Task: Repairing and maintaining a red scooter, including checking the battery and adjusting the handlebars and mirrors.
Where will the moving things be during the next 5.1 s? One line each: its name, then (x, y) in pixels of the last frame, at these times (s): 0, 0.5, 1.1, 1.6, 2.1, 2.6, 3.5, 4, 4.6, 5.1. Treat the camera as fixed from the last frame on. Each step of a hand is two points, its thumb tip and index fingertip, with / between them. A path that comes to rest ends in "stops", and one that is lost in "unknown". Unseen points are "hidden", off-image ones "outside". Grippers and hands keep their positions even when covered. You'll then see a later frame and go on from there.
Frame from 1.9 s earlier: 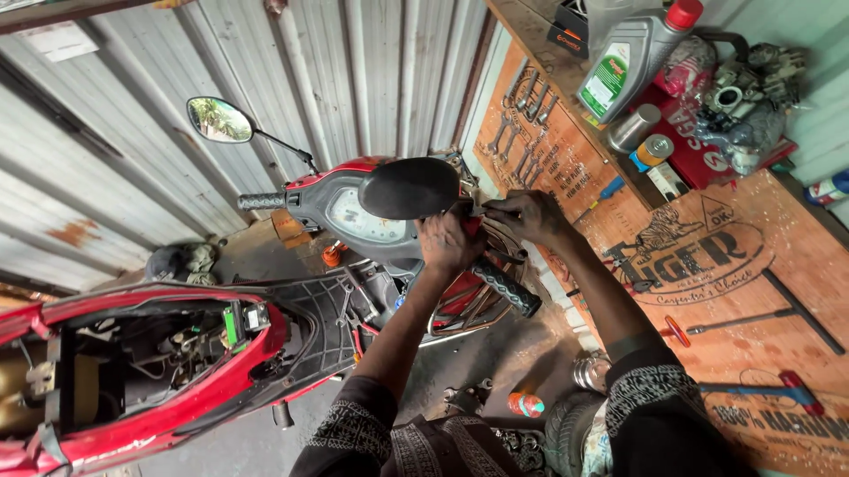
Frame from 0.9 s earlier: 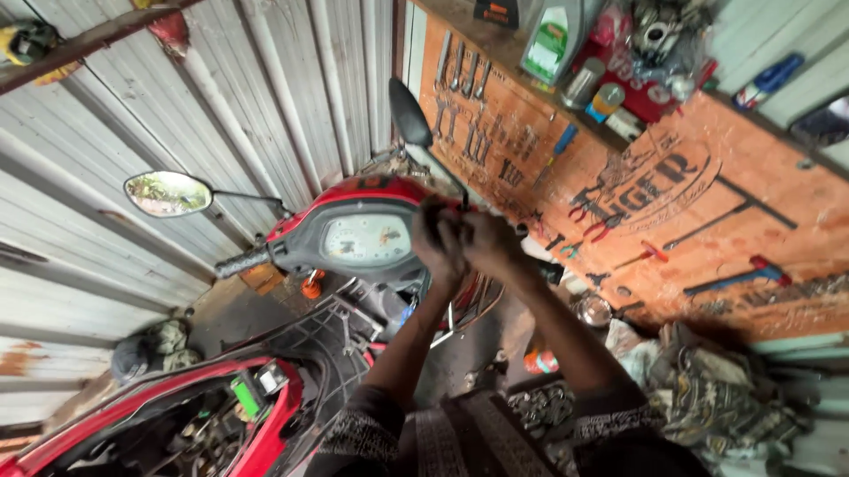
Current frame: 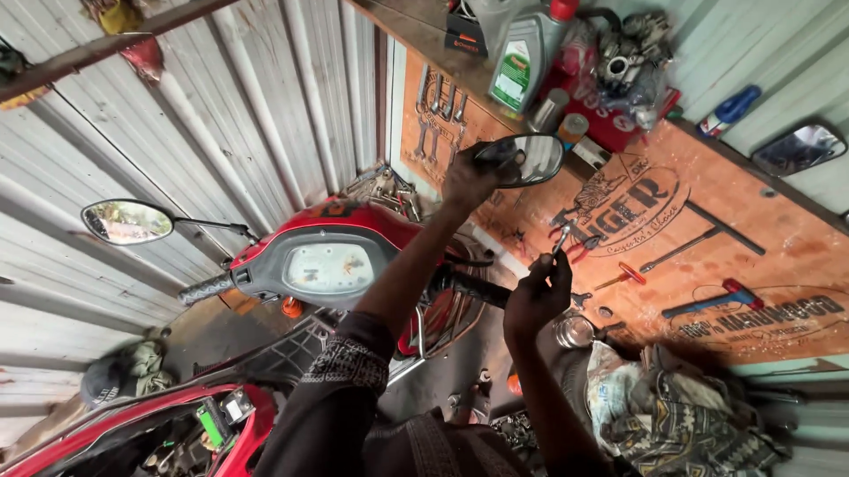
black oval rear-view mirror: (520, 160) (519, 169) (532, 188) (533, 175) (524, 187) stops
small steel spanner: (558, 244) (557, 238) (557, 240) (555, 244) (525, 276) (320, 446) (208, 311) (238, 235) (255, 224) (257, 225)
left hand: (512, 172)/(501, 153) (533, 148)/(498, 172) (545, 164)/(519, 182) (508, 162)/(504, 135) (351, 377)/(346, 371) outside (199, 401)/(200, 400) (286, 260)/(242, 231) (282, 260)/(275, 235) (278, 259)/(272, 236)
right hand: (545, 259)/(551, 251) (540, 256)/(545, 250) (541, 256)/(551, 250) (545, 248)/(554, 241) (535, 269)/(542, 257) (358, 427)/(360, 414) (275, 296)/(269, 282) (285, 241)/(287, 232) (297, 235)/(299, 226) (297, 235)/(308, 224)

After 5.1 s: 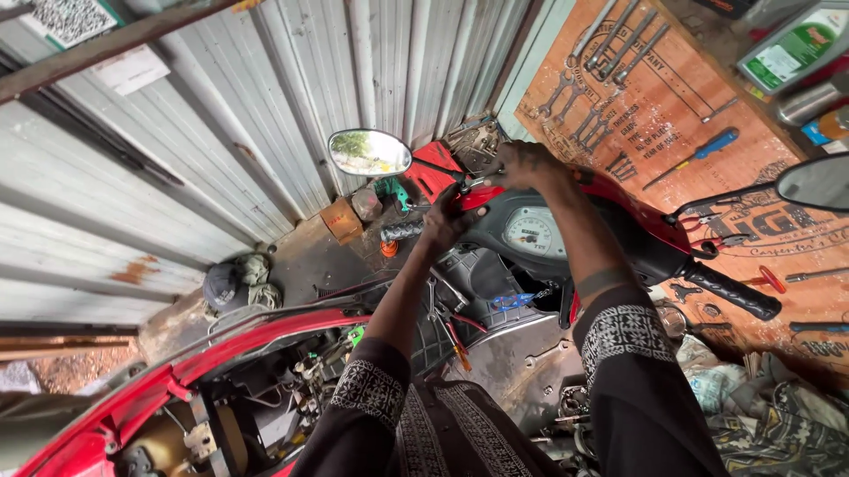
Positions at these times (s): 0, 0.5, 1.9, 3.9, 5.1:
small steel spanner: (486, 174) (482, 180) (480, 397) (414, 374) (414, 374)
ignition key with blue lanyard: (515, 299) (515, 299) (515, 299) (507, 315) (511, 311)
left hand: (482, 212)/(461, 183) (491, 232)/(458, 182) (453, 257)/(418, 206) (447, 279)/(417, 243) (437, 276)/(413, 248)
right hand: (488, 187)/(495, 176) (486, 188)/(499, 180) (484, 418)/(485, 422) (532, 315)/(544, 309) (496, 319)/(507, 318)

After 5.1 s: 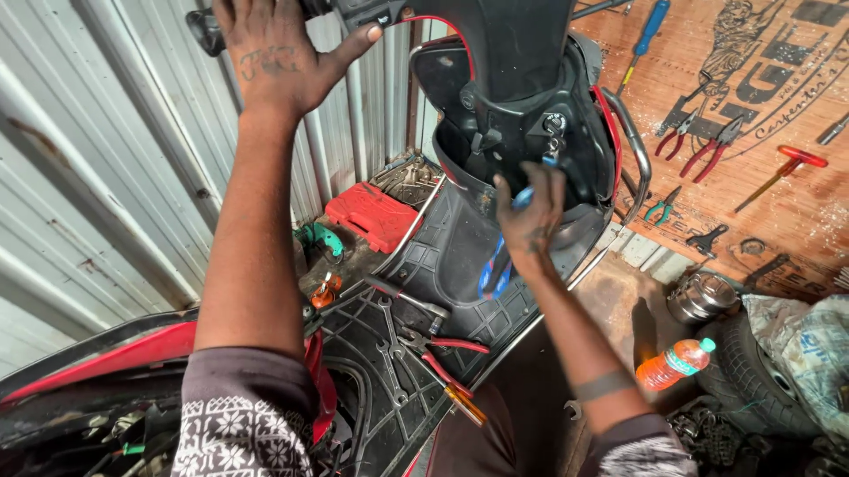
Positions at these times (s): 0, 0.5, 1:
right hand: (497, 177)/(515, 163) (513, 148)/(533, 167) (508, 157)/(524, 167)

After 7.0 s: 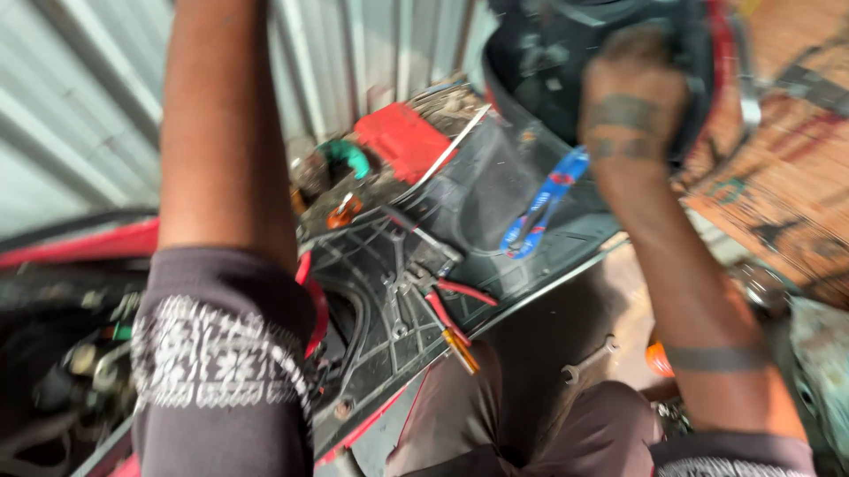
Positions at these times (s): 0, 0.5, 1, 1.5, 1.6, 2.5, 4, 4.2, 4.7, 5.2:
ignition key with blue lanyard: (552, 196) (533, 228) (483, 214) stops
right hand: (619, 66)/(639, 44) (572, 173)/(603, 137) (523, 180)/(552, 150) (257, 288)/(263, 279) (98, 410)/(92, 392) (73, 414)/(70, 396) (133, 415)/(110, 377) (128, 419)/(133, 376) (140, 408)/(141, 374) (132, 409)/(137, 366)

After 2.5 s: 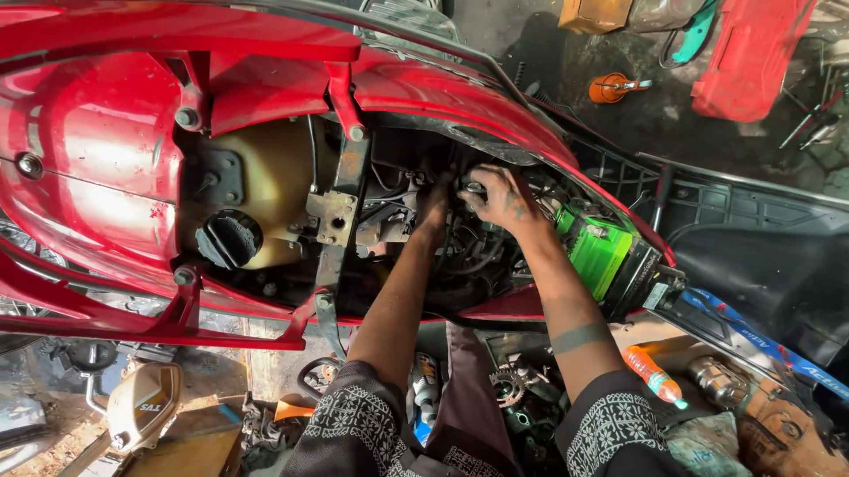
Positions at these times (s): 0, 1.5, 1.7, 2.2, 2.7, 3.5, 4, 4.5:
left hand: (448, 172)/(455, 172) (439, 174)/(427, 162) (444, 172)/(432, 163) (436, 170)/(434, 172) (453, 173)/(438, 155) (446, 168)/(460, 161) (451, 168)/(440, 160) (438, 207)/(452, 182)
right hand: (461, 196)/(469, 178) (464, 217)/(483, 179) (458, 214)/(489, 190) (465, 208)/(489, 191) (467, 211)/(497, 187) (461, 212)/(494, 187) (466, 213)/(493, 190) (436, 224)/(471, 209)

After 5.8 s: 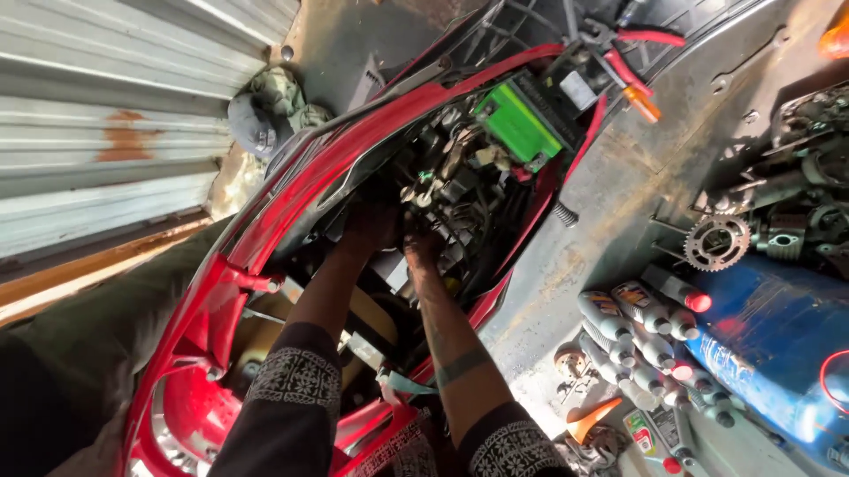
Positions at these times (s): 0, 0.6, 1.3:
left hand: (396, 224)/(392, 214) (396, 216)/(406, 190) (414, 222)/(422, 205)
right hand: (415, 222)/(415, 212) (413, 222)/(422, 227) (401, 240)/(431, 222)

